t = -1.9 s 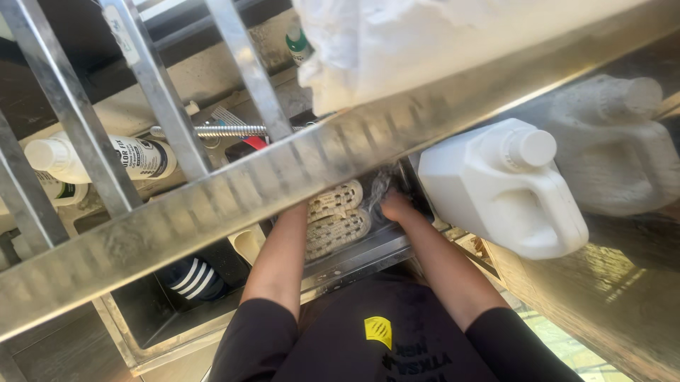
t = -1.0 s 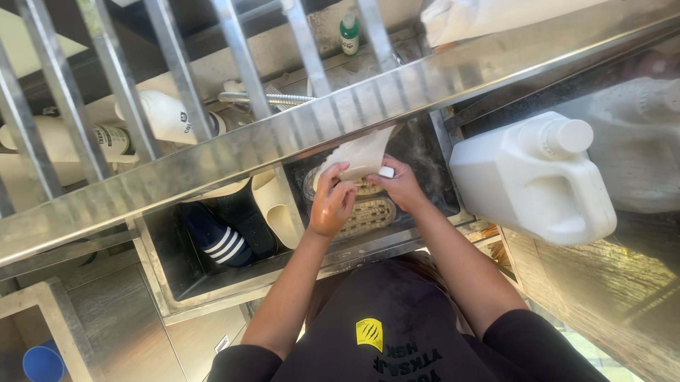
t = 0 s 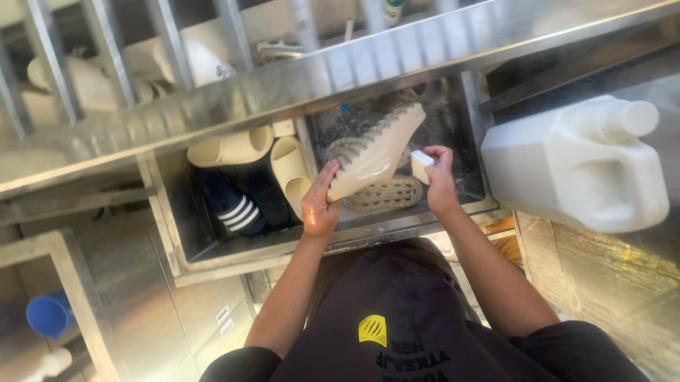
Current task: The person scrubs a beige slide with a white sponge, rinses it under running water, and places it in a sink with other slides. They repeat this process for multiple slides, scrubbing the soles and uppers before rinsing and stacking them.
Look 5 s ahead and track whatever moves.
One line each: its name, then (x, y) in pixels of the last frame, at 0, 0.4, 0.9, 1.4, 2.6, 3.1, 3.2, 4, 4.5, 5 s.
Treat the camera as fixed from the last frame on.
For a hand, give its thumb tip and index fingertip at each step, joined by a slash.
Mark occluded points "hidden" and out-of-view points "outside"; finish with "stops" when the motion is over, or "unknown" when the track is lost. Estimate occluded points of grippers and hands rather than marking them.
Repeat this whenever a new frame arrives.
beige slide with ridged sole: (376, 152) (329, 178) (347, 184) (357, 190) (361, 190) (359, 191) (360, 192) (355, 195) (355, 193) (357, 190)
white sponge: (422, 164) (356, 167) (321, 208) (326, 219) (333, 225) (344, 214) (333, 227) (349, 211) (344, 211) (330, 216)
left hand: (337, 184)/(335, 164) (308, 223)/(300, 203) (322, 225)/(316, 202) (332, 227)/(328, 208) (340, 233)/(335, 211) (340, 230)/(338, 211) (340, 231)/(336, 214) (338, 232)/(333, 210) stops
right hand: (424, 166)/(425, 148) (351, 180)/(355, 166) (325, 216)/(321, 207) (332, 227)/(331, 220) (340, 229)/(339, 223) (347, 222)/(346, 216) (340, 233)/(338, 227) (348, 216)/(346, 209) (347, 212)/(346, 208) (337, 224)/(334, 220)

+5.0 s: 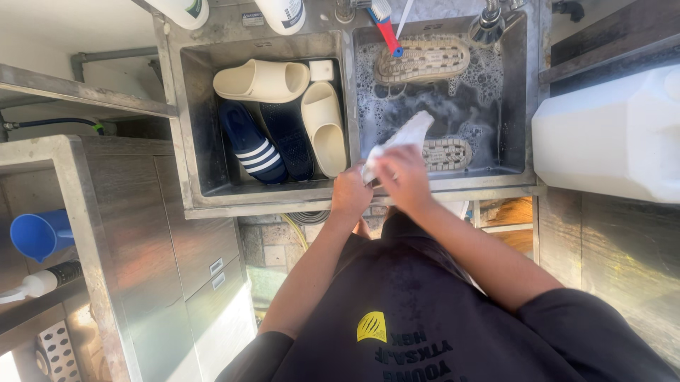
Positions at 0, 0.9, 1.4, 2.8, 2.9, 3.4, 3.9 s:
beige slide with ridged sole: (402, 139) (398, 146) (423, 107) (433, 103) (427, 114) (423, 116) (432, 101)
white sponge: (375, 157) (425, 131) (505, 144) (475, 121) (471, 128) (473, 133) (460, 127)
left hand: (370, 179)/(370, 160) (376, 168)/(369, 151) (392, 119)/(397, 105) (414, 126)/(415, 117) (402, 127)/(406, 119) (398, 135)/(398, 122) (429, 126)/(405, 122)
right hand: (381, 167)/(379, 161) (427, 136)/(430, 128) (506, 146)/(511, 138) (471, 127)/(479, 114) (468, 131)/(477, 121) (473, 136)/(480, 124) (457, 130)/(462, 125)

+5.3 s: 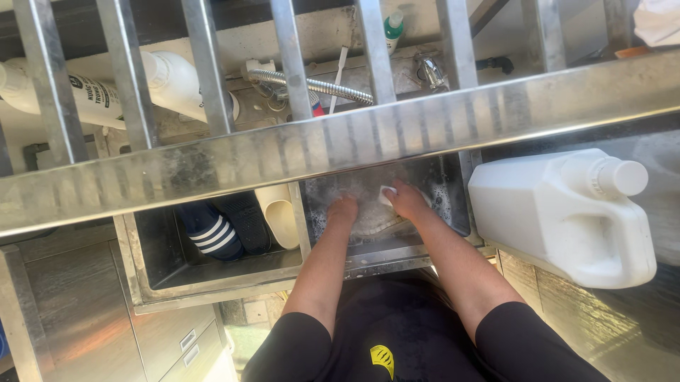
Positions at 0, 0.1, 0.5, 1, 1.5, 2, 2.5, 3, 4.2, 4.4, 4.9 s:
beige slide with ridged sole: (367, 204) (369, 204) (368, 198) (377, 184) (348, 172) (241, 195) (203, 224) (199, 230) stops
white sponge: (387, 194) (388, 196) (388, 197) (404, 192) (426, 192) (420, 173) hidden hidden (341, 141) stops
white sponge: (269, 150) (269, 150) (269, 150) (269, 150) (269, 150) (269, 150) (269, 150) (269, 150) hidden hidden (243, 160)
left hand: (352, 199)/(353, 199) (351, 201)/(354, 200) (348, 199)/(358, 182) (362, 185)/(336, 183) (350, 200)/(343, 198) (236, 230)/(224, 233) (211, 247)/(188, 252) (231, 252)/(187, 253) (195, 339)/(190, 334) (197, 346)/(193, 340) (202, 319)/(199, 313)
right hand: (385, 191)/(392, 184) (386, 191)/(393, 187) (386, 192)/(395, 185) (405, 187)/(408, 188) (424, 191)/(433, 189) (412, 179)/(420, 164) (366, 183)/(370, 168) (354, 173)/(361, 160) (278, 160)/(261, 143) (287, 161)/(272, 137) (252, 173)/(242, 147)

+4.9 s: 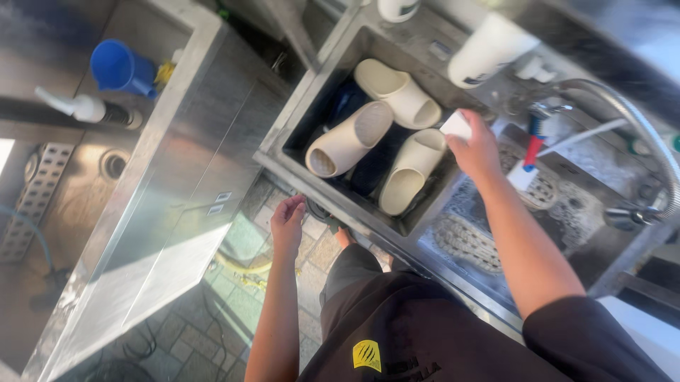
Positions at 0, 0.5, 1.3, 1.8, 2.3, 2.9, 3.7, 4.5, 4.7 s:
white sponge: (457, 125) (512, 231) (517, 244) (520, 252) (504, 222) (507, 247) hidden (457, 228) (428, 230)
left hand: (301, 205)/(300, 198) (406, 194)/(407, 186) (558, 208)/(554, 202) (573, 190)/(570, 180) (403, 207)/(405, 201) (396, 213)/(397, 207) (413, 204)/(414, 197) (432, 220)/(435, 194) (370, 174)/(373, 131)
right hand: (449, 139)/(463, 114) (505, 232)/(519, 224) (525, 242)/(536, 237) (518, 250)/(527, 246) (506, 224)/(513, 217) (505, 241)/(512, 245) (502, 247)/(521, 249) (458, 234)/(468, 220) (428, 237)/(438, 221)

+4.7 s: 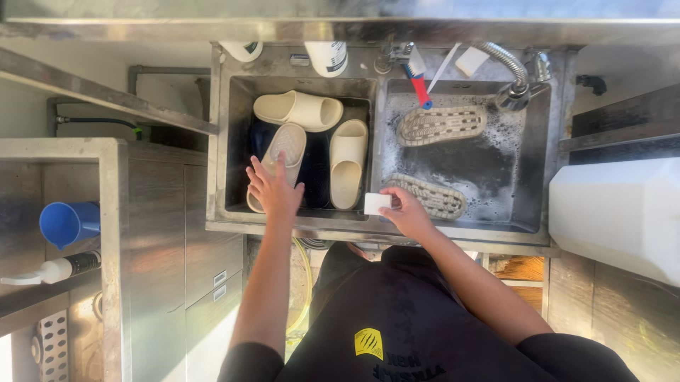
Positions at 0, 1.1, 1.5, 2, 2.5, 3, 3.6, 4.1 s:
beige slide with ridged sole: (280, 159) (325, 145) (321, 152) (321, 140) (316, 152) stops
white sponge: (377, 204) (370, 209) (368, 208) (358, 204) hidden hidden hidden hidden
flexible chrome faucet spout: (506, 57) (506, 57) (506, 57) (506, 57) (506, 57) (506, 57) (371, 101) (358, 92)
left hand: (302, 187)/(280, 152) (332, 181)/(329, 145) (327, 175)/(339, 146) (325, 179)/(299, 155) (345, 195)/(334, 178) (335, 193)/(331, 195) (308, 179)/(278, 170) (318, 189)/(294, 174)
right hand: (380, 210)/(382, 191) (374, 223)/(377, 199) (371, 221)/(374, 196) (374, 219)/(370, 204) (397, 208)/(399, 193) (498, 116)/(545, 75) (368, 193)/(366, 159) (340, 174)/(348, 143)

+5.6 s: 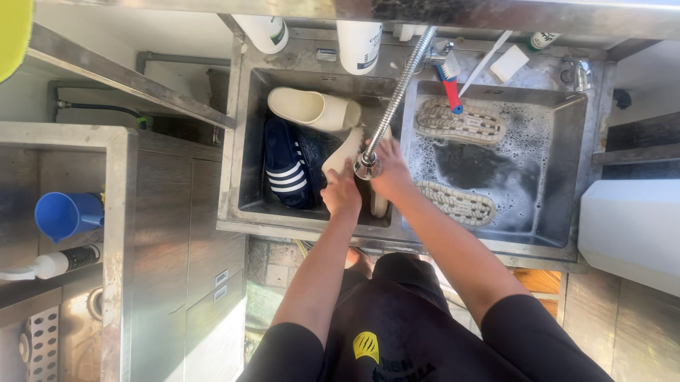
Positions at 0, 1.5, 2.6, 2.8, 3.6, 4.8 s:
beige slide: hidden hidden hidden hidden (63, 338) (50, 289)
left hand: (348, 186)/(346, 158) (382, 237)/(388, 219) (282, 273)/(277, 264) (253, 319)/(249, 314) outside (71, 288)/(50, 291)
right hand: (377, 173)/(369, 146) (431, 203)/(431, 192) (343, 220)/(344, 217) (318, 237)/(317, 235) (118, 311)/(118, 304) (390, 299)/(394, 293)

